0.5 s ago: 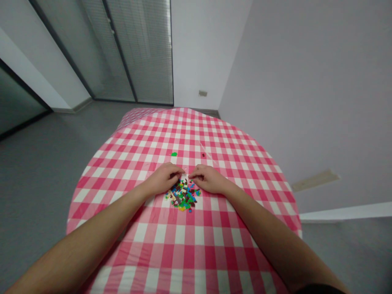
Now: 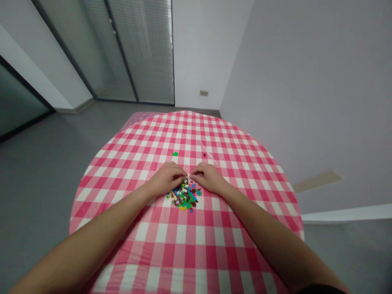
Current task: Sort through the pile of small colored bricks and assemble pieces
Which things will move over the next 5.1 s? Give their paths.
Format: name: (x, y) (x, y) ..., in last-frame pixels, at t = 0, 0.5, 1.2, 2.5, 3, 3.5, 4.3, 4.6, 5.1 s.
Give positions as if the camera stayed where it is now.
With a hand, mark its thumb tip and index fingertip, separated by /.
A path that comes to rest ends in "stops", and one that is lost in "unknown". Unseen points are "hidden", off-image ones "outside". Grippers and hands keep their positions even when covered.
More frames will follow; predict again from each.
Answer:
left hand: (183, 177)/(186, 179) (190, 179)/(194, 177) (174, 165)/(176, 164) (167, 166)/(173, 163) (170, 175)/(177, 179) (169, 180)/(178, 184) (176, 184)/(182, 187) stops
right hand: (190, 177)/(191, 177) (196, 171)/(190, 170) (195, 171)/(189, 167) (195, 172)/(189, 167) (195, 185)/(191, 186) (197, 200)/(192, 195) (186, 208)/(180, 210) (189, 205)/(183, 205) (185, 203)/(186, 204)

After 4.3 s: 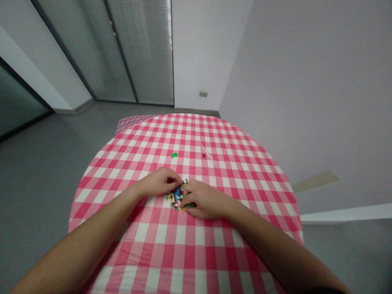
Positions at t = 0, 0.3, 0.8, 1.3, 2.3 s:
tiny green brick: hidden hidden hidden (186, 178) (172, 161)
left hand: (176, 184)/(182, 188) (175, 184)/(181, 188) (174, 185)/(180, 188) (184, 178)/(186, 178) (169, 162)/(170, 162)
right hand: (186, 209)/(180, 211) (189, 205)/(183, 206) (185, 204)/(187, 205) (185, 180)/(190, 178) (193, 172)/(195, 173)

